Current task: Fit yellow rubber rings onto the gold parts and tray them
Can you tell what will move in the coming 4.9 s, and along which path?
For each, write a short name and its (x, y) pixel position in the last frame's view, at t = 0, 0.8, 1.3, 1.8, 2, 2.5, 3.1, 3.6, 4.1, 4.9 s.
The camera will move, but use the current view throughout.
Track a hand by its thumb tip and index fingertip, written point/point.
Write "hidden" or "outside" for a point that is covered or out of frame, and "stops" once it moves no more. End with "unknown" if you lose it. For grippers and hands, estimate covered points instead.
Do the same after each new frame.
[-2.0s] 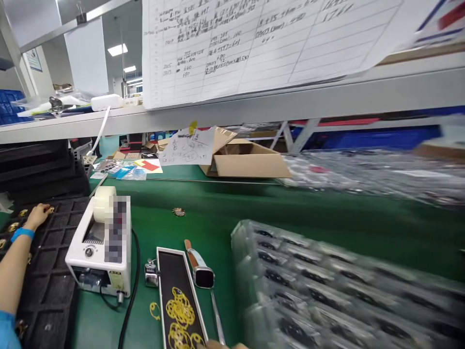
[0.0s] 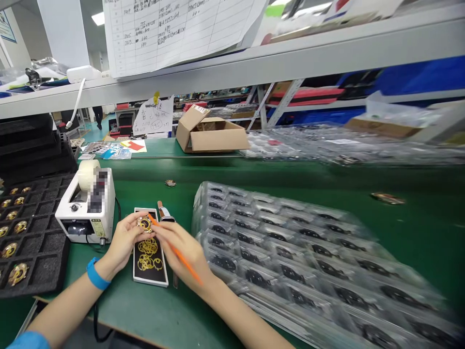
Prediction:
orange plastic stick: (174, 249) (162, 255) (164, 241) (168, 236) (173, 234) (155, 243) (318, 225) (303, 221) (195, 274) (194, 237)
gold watch case: (145, 224) (143, 229) (147, 233) (150, 234) (149, 232) (126, 213) (130, 215) (136, 218) (160, 241) (156, 233)
black round watch insert: hidden hidden hidden hidden hidden hidden (316, 235) (308, 232) (167, 238) (160, 234)
left hand: (151, 227)/(149, 214) (155, 231)/(149, 224) (155, 243)/(154, 223) (154, 244)/(157, 226) (152, 242)/(154, 223) (133, 216)/(125, 205) (138, 217)/(129, 207) (139, 220)/(135, 209) (157, 233)/(164, 243) (162, 240)/(164, 217)
right hand: (164, 235)/(149, 228) (160, 240)/(150, 237) (158, 233)/(152, 233) (157, 236)/(157, 241) (153, 240)/(157, 245) (158, 253)/(150, 246) (325, 233)/(326, 237) (321, 226)/(319, 234) (175, 250)/(164, 248) (167, 232)/(166, 240)

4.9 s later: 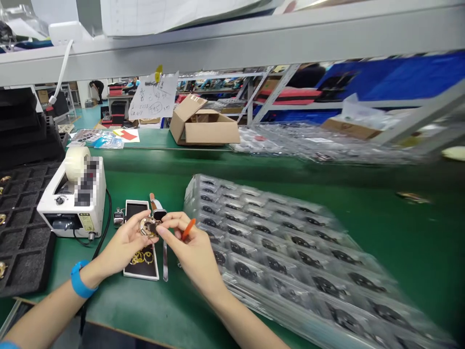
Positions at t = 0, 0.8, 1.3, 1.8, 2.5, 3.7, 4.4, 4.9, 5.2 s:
orange plastic stick: (187, 231) (175, 226) (163, 230) (157, 225) (171, 251) (164, 247) (166, 250) (164, 254) (178, 248)
left hand: (154, 235)/(156, 210) (156, 236)/(159, 213) (156, 229)/(155, 217) (149, 225)/(148, 225) (152, 231)/(147, 226) (148, 234)/(152, 226) (148, 235)/(152, 227) (150, 232)/(144, 233) (148, 230)/(142, 231)
right hand: (159, 225)/(158, 233) (157, 223)/(157, 233) (155, 226)/(153, 233) (150, 223)/(150, 230) (155, 232)/(147, 228) (152, 231)/(147, 231) (154, 232)/(149, 231) stops

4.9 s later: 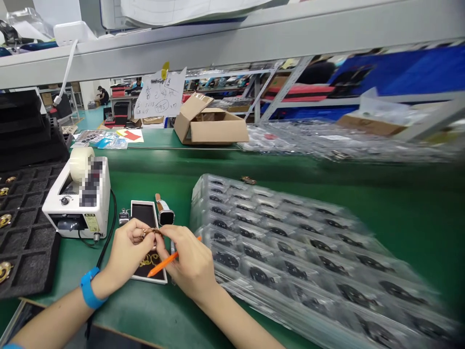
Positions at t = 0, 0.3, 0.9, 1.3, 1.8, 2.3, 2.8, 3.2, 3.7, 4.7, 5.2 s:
orange plastic stick: (173, 258) (189, 251) (175, 246) (184, 242) (183, 246) (187, 242) (184, 241) (184, 240) (186, 242) stops
gold watch case: (148, 236) (149, 237) (148, 237) (152, 236) (158, 236) (161, 233) (151, 236) (153, 235) (152, 234) (153, 236) (156, 235)
piece of clear tape: hidden hidden hidden hidden hidden hidden hidden hidden hidden (87, 206) (136, 220)
left hand: (157, 235)/(151, 236) (156, 232)/(149, 233) (155, 239)/(148, 239) (161, 233)/(154, 240) (147, 235)/(161, 227) (148, 239)/(162, 222) (153, 241)/(156, 218) (150, 238)/(154, 218) (134, 242)/(132, 227) (92, 209)/(92, 219) (128, 223)/(124, 236)
right hand: (161, 235)/(156, 233) (169, 235)/(158, 234) (158, 235)/(159, 246) (160, 230)/(168, 249) (162, 226)/(166, 245) (160, 229)/(163, 242) (159, 231)/(159, 241) (157, 232)/(154, 240) (159, 233)/(154, 241) (160, 234)/(156, 242) (166, 232)/(160, 242)

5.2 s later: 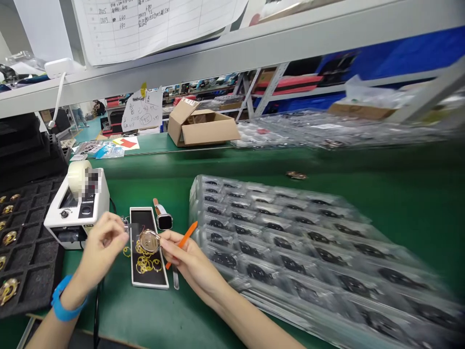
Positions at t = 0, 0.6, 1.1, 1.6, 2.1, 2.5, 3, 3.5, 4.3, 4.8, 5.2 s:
orange plastic stick: (182, 244) (181, 245) (180, 244) (180, 243) (174, 255) (155, 190) (174, 179) (222, 223) (201, 272) (206, 271) (162, 267)
gold watch case: (149, 241) (145, 240) (144, 241) (143, 238) (129, 279) (131, 206) (168, 188) stops
gold watch case: (9, 238) (9, 238) (9, 238) (9, 238) (9, 238) (9, 238) (11, 238) (32, 222) (138, 236) (136, 236) (140, 241)
piece of clear tape: (132, 229) (147, 239) (150, 242) hidden hidden hidden hidden hidden hidden hidden hidden
left hand: (124, 232)/(121, 245) (147, 240)/(145, 252) (147, 241)/(145, 251) (132, 231)/(132, 240) (168, 282)/(166, 255) (34, 226)/(34, 216) (16, 235)/(13, 234) (48, 222)/(54, 223) (144, 241)/(146, 225) (146, 234)/(146, 228) (148, 235)/(150, 229)
right hand: (159, 238)/(157, 249) (159, 239)/(161, 251) (158, 238)/(163, 253) (158, 237)/(160, 249) (153, 262)/(146, 266) (146, 199)/(150, 206) (170, 181)/(167, 186) (203, 209)/(186, 228) (176, 249)/(163, 248) (182, 248)/(169, 248) (159, 248)/(148, 246)

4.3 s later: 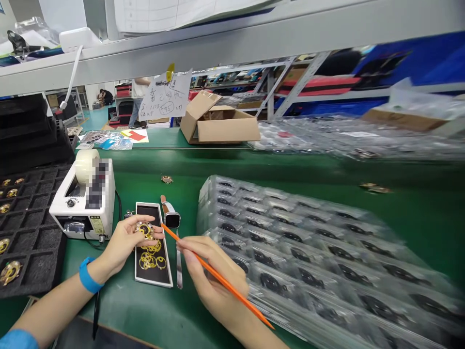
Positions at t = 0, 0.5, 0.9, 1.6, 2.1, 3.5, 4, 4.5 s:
orange plastic stick: (217, 276) (223, 276) (170, 266) (169, 248) (189, 245) hidden hidden (306, 298)
gold watch case: (145, 231) (143, 231) (147, 237) (155, 241) (145, 226) (137, 225) (139, 225) (142, 226)
left hand: (151, 237)/(154, 220) (155, 230)/(154, 224) (156, 231)/(158, 225) (153, 246)/(165, 227) (149, 233)/(151, 215) (148, 231)/(145, 217) (145, 229)/(144, 214) (148, 231)/(149, 214)
right hand: (188, 250)/(174, 247) (195, 249)/(182, 248) (167, 246)/(155, 242) (164, 238)/(161, 245) (162, 239)/(166, 248) unknown

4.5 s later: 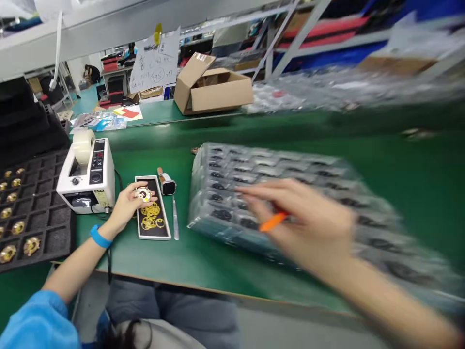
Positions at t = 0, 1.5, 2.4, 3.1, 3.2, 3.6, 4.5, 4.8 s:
orange plastic stick: (273, 222) (189, 193) (176, 196) (163, 205) (165, 216) (177, 212) (177, 216) (171, 219)
gold watch case: (143, 195) (154, 199) (154, 200) stops
black round watch insert: (240, 192) (157, 198) (153, 200) hidden hidden hidden hidden hidden
left hand: (149, 199)/(148, 185) (157, 203)/(161, 185) (161, 203)/(161, 191) (152, 204)/(157, 208) (148, 204)/(152, 205) (161, 202)/(154, 198) (155, 206)/(158, 198) (158, 204)/(154, 201)
right hand: (238, 203)/(236, 201) (162, 198)/(164, 203) (159, 197)/(159, 204) (158, 200)/(156, 205) (161, 204)/(155, 204) (161, 200)/(152, 198) (161, 203)/(155, 202) (160, 202)/(157, 202)

